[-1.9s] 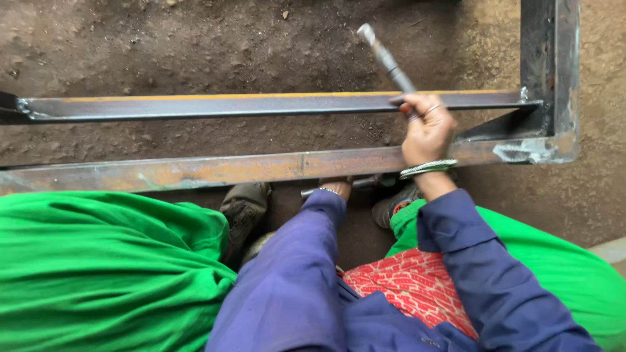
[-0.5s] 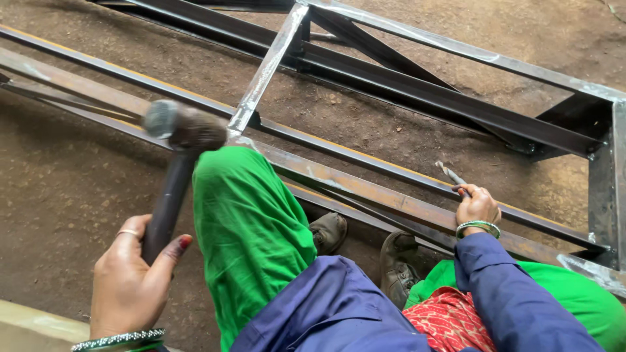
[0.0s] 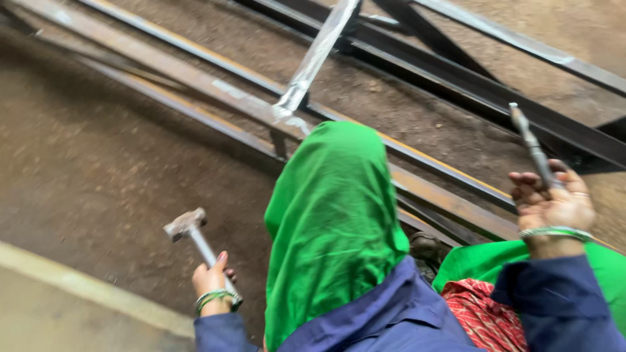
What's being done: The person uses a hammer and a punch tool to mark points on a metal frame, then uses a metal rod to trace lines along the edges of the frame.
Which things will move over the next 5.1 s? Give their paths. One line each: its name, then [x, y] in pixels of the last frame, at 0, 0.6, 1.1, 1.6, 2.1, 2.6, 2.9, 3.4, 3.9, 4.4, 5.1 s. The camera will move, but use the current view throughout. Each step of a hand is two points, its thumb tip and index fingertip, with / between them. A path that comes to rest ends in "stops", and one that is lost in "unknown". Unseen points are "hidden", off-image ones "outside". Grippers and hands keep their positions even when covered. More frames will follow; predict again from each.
metal-handled hammer: [202, 244] [164, 217] stops
steel drill-bit punch: [533, 147] [569, 152] [602, 158] [506, 167] [496, 178] [440, 147] [387, 131] [358, 126] [336, 81] [341, 79] [336, 76]
left hand: [223, 255]/[218, 264] [240, 155]/[199, 142] [278, 135]/[233, 113] [268, 150]/[254, 110] [203, 123]/[190, 94] [251, 85]/[234, 62] [260, 88]/[242, 69] [261, 88]/[247, 75] [254, 87]/[244, 85] stops
right hand: [554, 177]/[553, 167] [562, 183]/[552, 177] [576, 161]/[570, 167] [507, 192]/[515, 195] [501, 200]/[509, 202] [457, 163]/[457, 157] [401, 136]/[399, 127] [368, 129]/[367, 122] [333, 82]/[339, 74] [339, 76]/[352, 77] [337, 76]/[346, 67]

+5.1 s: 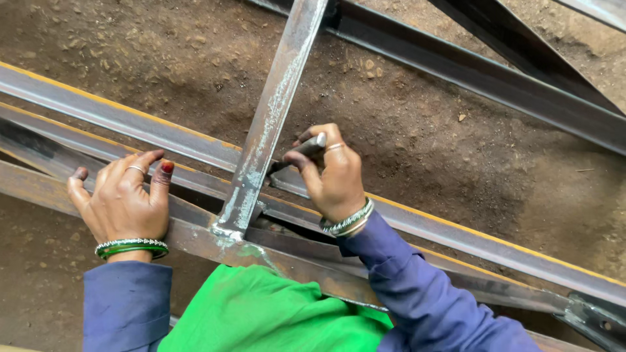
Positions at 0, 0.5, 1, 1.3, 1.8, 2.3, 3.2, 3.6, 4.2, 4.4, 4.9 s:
steel drill-bit punch: [298, 154] [312, 151] [324, 139] [324, 150] [334, 147] [315, 157] [365, 110] [368, 25] [390, 25] [392, 27] outside
left hand: [165, 164]/[157, 163] [164, 165]/[158, 163] [158, 169]/[153, 170] [160, 171]/[153, 169] [164, 165]/[157, 168] [169, 162]/[161, 168] [173, 159]/[164, 163] [179, 159]/[170, 158] [182, 161]/[174, 160] [185, 160]/[175, 157] [183, 161]/[169, 156]
right hand: [301, 149]/[315, 135] [312, 145]/[322, 133] [310, 138]/[330, 137] [305, 141]/[333, 149] [321, 140]/[346, 149] [299, 153]/[326, 161] [385, 121]/[387, 112] [385, 23]/[390, 19] [408, 26]/[417, 18] [412, 29]/[420, 24] outside

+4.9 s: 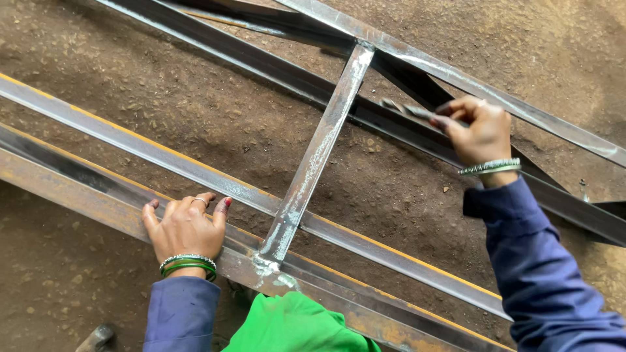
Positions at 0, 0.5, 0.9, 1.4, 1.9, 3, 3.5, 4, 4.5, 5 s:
steel drill-bit punch: [421, 113] [291, 58] [299, 54] [298, 72] [293, 59] [325, 36] [327, 55] [337, 59] [337, 62] [303, 43]
left hand: [223, 200]/[208, 195] [228, 208]/[214, 202] [228, 209]/[214, 203] [226, 206]/[212, 201] [228, 207]/[217, 204] [229, 205]/[213, 201] [229, 205]/[214, 201] [229, 204]/[216, 199] stops
right hand: [432, 117]/[436, 111] [279, 59]/[283, 40] [284, 43]/[291, 31] [295, 57]/[289, 54] [292, 53]/[288, 51] [322, 38]/[322, 33] [329, 48]/[323, 40] [335, 49]/[335, 44] [329, 49]/[334, 40] [304, 47]/[300, 43]

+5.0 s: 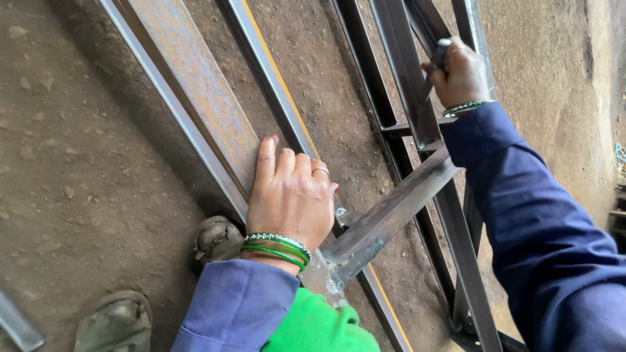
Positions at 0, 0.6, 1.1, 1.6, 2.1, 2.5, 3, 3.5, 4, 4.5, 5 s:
steel drill-bit punch: [434, 70] [407, 90] [421, 79] [438, 89] [471, 86] [478, 100] [488, 104] [490, 103] [481, 97] [475, 86] [464, 94]
right hand: [431, 74]/[433, 68] [415, 83]/[421, 75] [418, 80]/[422, 76] [437, 88]/[437, 86] [470, 78]/[475, 76] [489, 83]/[494, 84] [486, 94]/[490, 97] [494, 92]/[502, 95] [481, 79]/[497, 84] [466, 75]/[478, 77] [459, 81]/[478, 86]

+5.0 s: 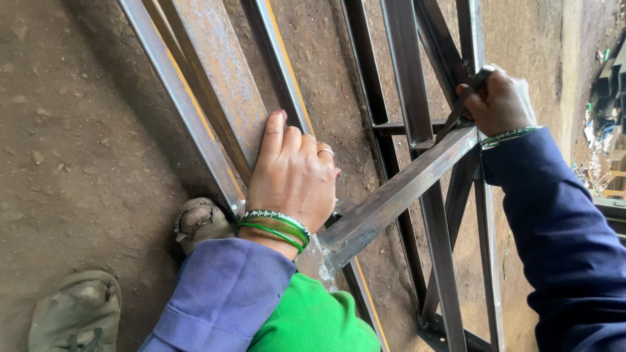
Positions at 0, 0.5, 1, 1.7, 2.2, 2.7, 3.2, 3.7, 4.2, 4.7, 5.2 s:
steel drill-bit punch: [464, 103] [432, 93] [449, 72] [410, 88] [374, 114] [456, 119] [385, 116] [369, 148] [357, 167] [410, 142] [397, 156]
left hand: [340, 169]/[316, 151] [338, 171]/[315, 155] [340, 167]/[319, 154] [352, 153]/[347, 128] [307, 103]/[298, 76] [296, 94]/[287, 71] [278, 87]/[274, 70] [285, 74]/[265, 52] [301, 64]/[268, 47] [307, 58]/[277, 45] [308, 46]/[271, 29]
right hand: [461, 89]/[477, 96] [435, 86]/[446, 83] [437, 67]/[453, 64] [421, 61]/[429, 64] [362, 118]/[368, 116] [445, 113]/[455, 101] [380, 104]/[391, 93] [370, 122]/[375, 115] [365, 145]/[358, 138] [423, 122]/[426, 116] [408, 133]/[422, 128]

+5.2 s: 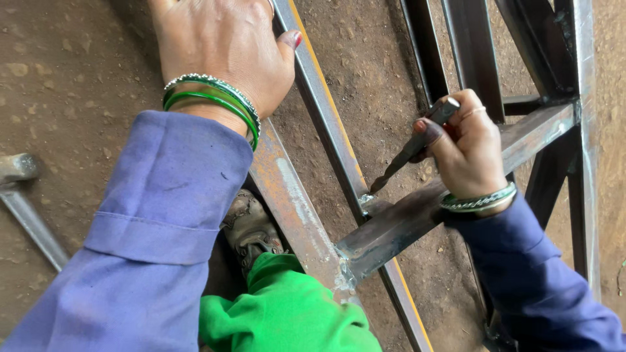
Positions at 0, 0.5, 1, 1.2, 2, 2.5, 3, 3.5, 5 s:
steel drill-bit punch: [414, 146] [387, 111] [386, 101] [391, 102] [366, 98] [365, 94] [363, 105] [368, 104] [420, 139]
left hand: [294, 27]/[254, 12] [293, 25]/[252, 10] [289, 21]/[249, 9] [287, 19]/[249, 8] [281, 9]/[240, 0] [288, 5]/outside [288, 2]/outside outside [281, 2]/outside
right hand: [427, 119]/[443, 113] [389, 80]/[401, 70] [379, 82]/[395, 76] [387, 80]/[407, 76] [349, 84]/[370, 73] [345, 77]/[370, 72] [344, 84]/[372, 82] [355, 76]/[379, 78] [437, 111]/[439, 119]

